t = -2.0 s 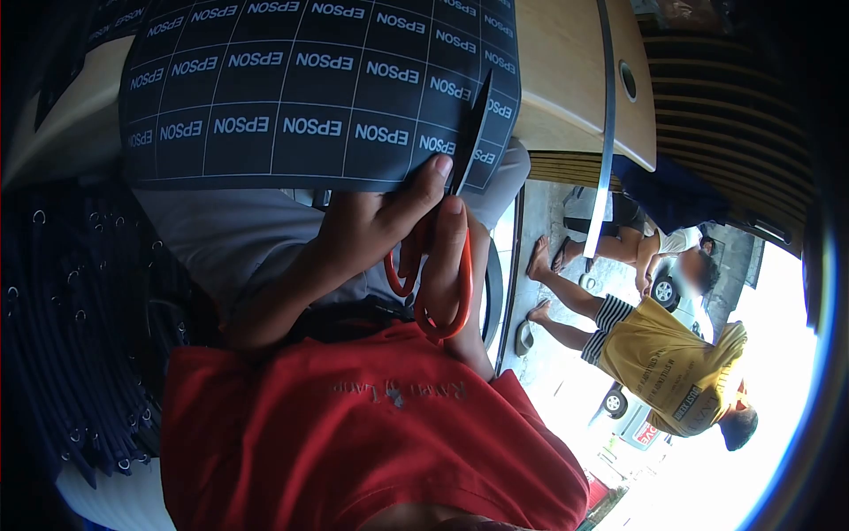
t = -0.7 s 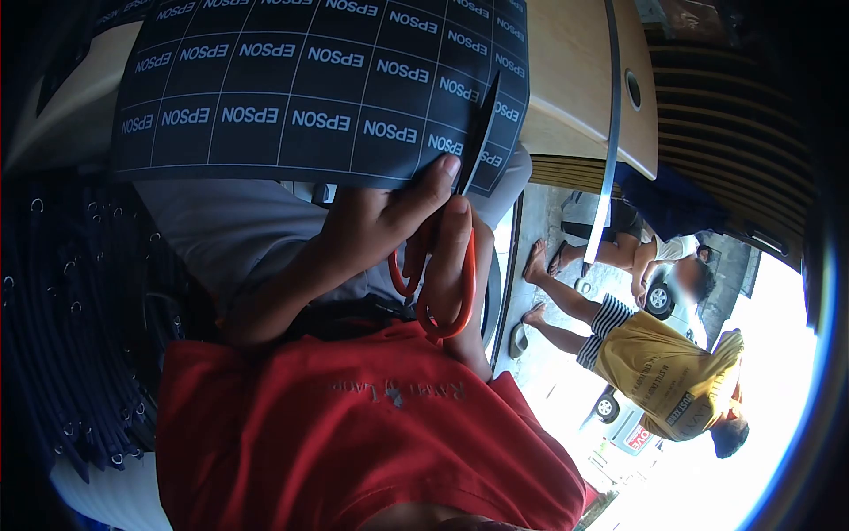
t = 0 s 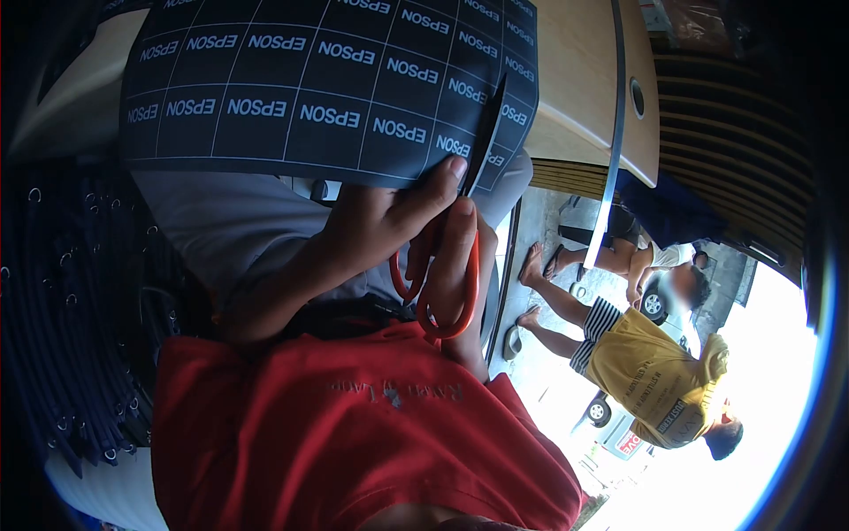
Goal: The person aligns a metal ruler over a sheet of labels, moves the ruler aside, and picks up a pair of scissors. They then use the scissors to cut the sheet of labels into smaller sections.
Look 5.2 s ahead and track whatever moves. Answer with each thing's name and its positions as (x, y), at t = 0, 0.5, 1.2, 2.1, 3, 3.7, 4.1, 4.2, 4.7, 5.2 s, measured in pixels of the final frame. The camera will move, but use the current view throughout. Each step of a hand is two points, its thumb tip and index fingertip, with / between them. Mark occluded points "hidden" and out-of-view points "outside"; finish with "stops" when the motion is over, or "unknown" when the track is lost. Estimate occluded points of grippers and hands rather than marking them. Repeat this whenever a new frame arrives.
orange-handled scissors: (460, 203) (464, 202) (464, 201) (474, 203) (460, 217) (487, 230) (515, 253) (517, 253) (506, 250) (519, 223)
black EPSON label sheet: (340, 54) (337, 54) (333, 55) (353, 59) (404, 41) (473, 42) (457, 37) (460, 36) (452, 29) (466, 24)
left hand: (458, 171)/(452, 170) (452, 174)/(456, 158) (454, 175)/(450, 163) (463, 179)/(459, 156) (462, 167)/(461, 159) (479, 144)/(472, 141) (464, 129)/(459, 110) (469, 133)/(466, 114) (454, 110)/(456, 111) (471, 97)/(454, 90)
right hand: (475, 198)/(430, 222) (470, 197)/(430, 230) (473, 195)/(433, 236) (484, 201)/(444, 235) (458, 222)/(428, 214) (507, 277)/(449, 228) (501, 266)/(496, 237) (500, 262)/(500, 235) (493, 254)/(497, 226) (522, 245)/(487, 218)

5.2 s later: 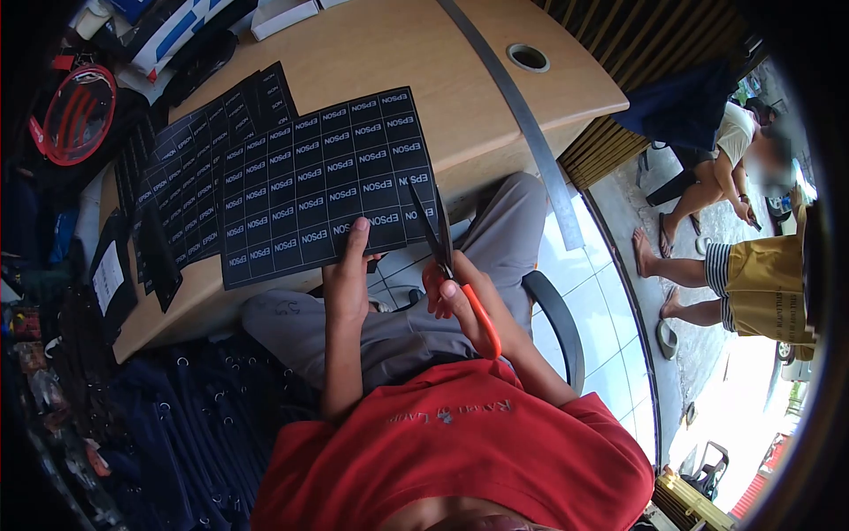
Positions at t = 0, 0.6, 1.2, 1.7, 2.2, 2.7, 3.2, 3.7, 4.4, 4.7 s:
orange-handled scissors: (446, 265) (441, 243) (436, 261) (436, 268) (434, 270) (443, 265) stops
black EPSON label sheet: (326, 183) (323, 185) (323, 191) (335, 201) (338, 212) (349, 222) hidden hidden (341, 233) (339, 232)
left hand: (359, 218)/(360, 215) (363, 221)/(363, 210) (366, 228)/(372, 218) (388, 250)/(390, 239) (391, 268)/(388, 251) (409, 282)/(405, 261) unknown
right hand: (441, 283)/(431, 275) (447, 238)/(429, 263) (440, 258)/(438, 290) (439, 265)/(433, 288) (432, 269)/(430, 284) (438, 264)/(434, 274) stops

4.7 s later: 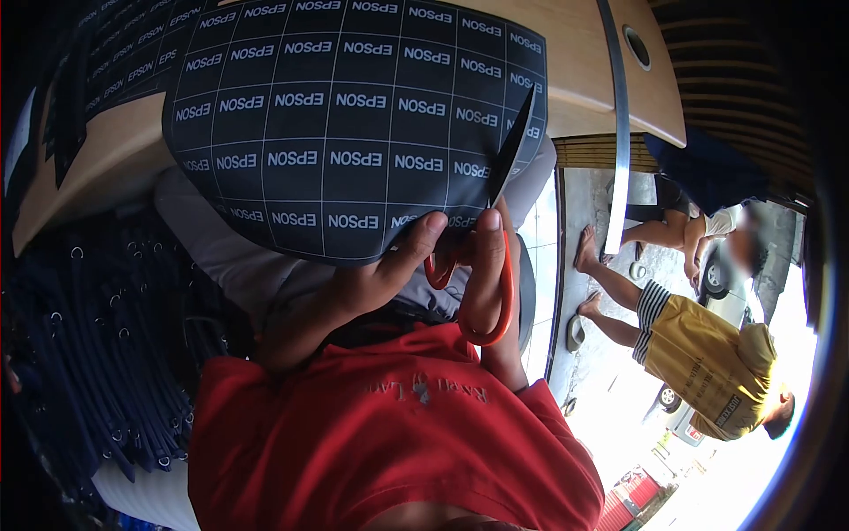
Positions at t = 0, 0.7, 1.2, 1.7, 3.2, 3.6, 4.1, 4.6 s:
black EPSON label sheet: (357, 106) (354, 108) (350, 109) (347, 111) (341, 109) stops
right hand: (497, 207)/(455, 213) (500, 206)/(452, 206) (497, 208)/(450, 206) (493, 209)/(452, 201) (489, 199)/(456, 184) (488, 205)/(455, 186) (492, 202)/(457, 196) (490, 203)/(456, 197)

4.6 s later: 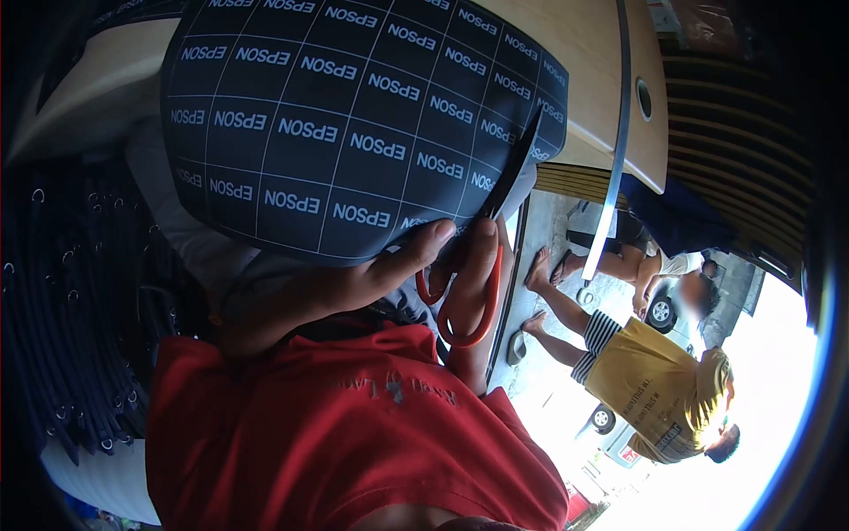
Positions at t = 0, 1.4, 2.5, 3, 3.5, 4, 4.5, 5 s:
orange-handled scissors: (488, 216) (490, 218) (495, 212) (498, 206) (516, 220) (513, 205) stops
black EPSON label sheet: (371, 89) (378, 88) (394, 79) (385, 74) (398, 75) (384, 87) (365, 95) (373, 124)
left hand: (448, 239)/(447, 209) (445, 235)/(445, 205) (421, 203)/(422, 178) (289, 161)/(324, 119) (342, 160)/(348, 142) (336, 184)/(326, 141) (322, 194)/(318, 153) (340, 217)/(347, 172)
right hand: (498, 216)/(456, 202) (497, 217)/(453, 220) (507, 218)/(467, 219) (509, 210)/(471, 214) (562, 242)/(475, 211) (534, 212)/(489, 212) (524, 208)/(487, 206) (516, 209)/(486, 212)

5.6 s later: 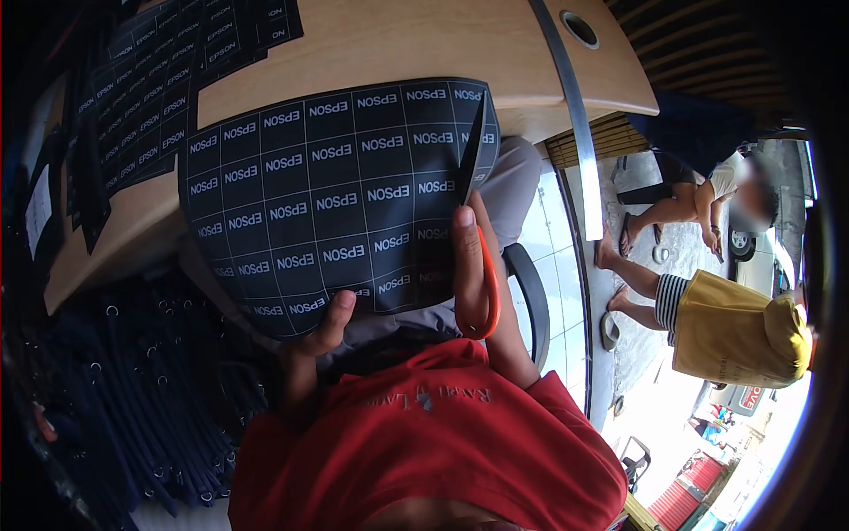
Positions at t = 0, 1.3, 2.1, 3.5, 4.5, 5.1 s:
orange-handled scissors: (464, 203) (460, 208) (463, 211) (461, 215) (445, 167) (449, 104)
black EPSON label sheet: (337, 200) (337, 199) (339, 201) (331, 202) (310, 154) (311, 71)
left hand: (332, 278)/(329, 242) (348, 295)/(347, 263) (349, 299)/(351, 267) (341, 300)/(339, 259) (307, 236)/(294, 200) (265, 108)/(280, 99)
right hand: (464, 207)/(452, 218) (460, 214)/(450, 217) (463, 210)/(447, 203) (460, 211)/(439, 207) (479, 170)/(435, 181) (481, 82)/(424, 152)

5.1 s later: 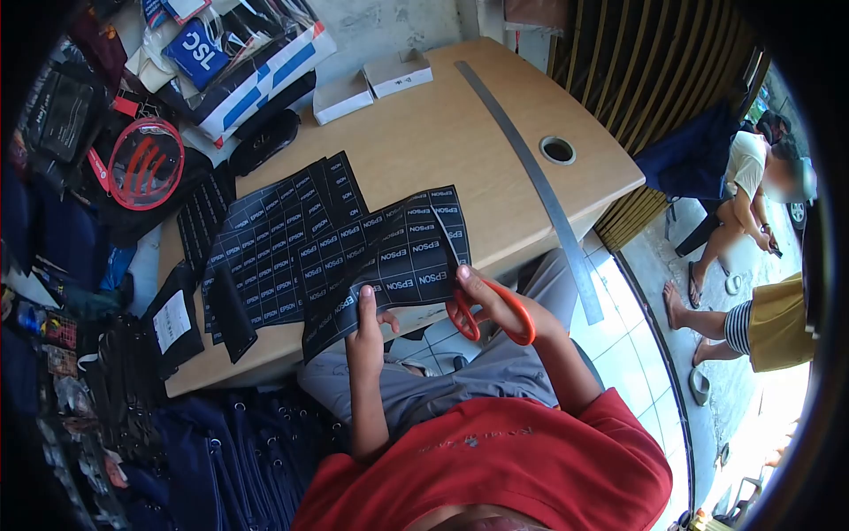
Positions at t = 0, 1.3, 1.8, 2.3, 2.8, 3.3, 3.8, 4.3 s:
orange-handled scissors: (459, 276) (567, 246) (486, 268) (478, 274) (473, 272) (481, 265) (491, 277) (491, 287)
black EPSON label sheet: (385, 263) (389, 255) (383, 256) (375, 258) (382, 265) (391, 286) (400, 305) (402, 313)
left hand: (364, 289)/(371, 280) (424, 328)/(426, 257) (427, 303)/(438, 254) (420, 294)/(425, 243) (422, 308)/(437, 253) (442, 337)/(457, 285) (445, 369)/(465, 324) (446, 371)/(467, 334)
right hand: (468, 263)/(455, 303) (611, 251)/(541, 239) (510, 235)/(475, 287) (486, 238)/(479, 299) (473, 235)/(473, 297) (474, 237)/(470, 277) (489, 255)/(474, 284) (492, 264)/(476, 291)

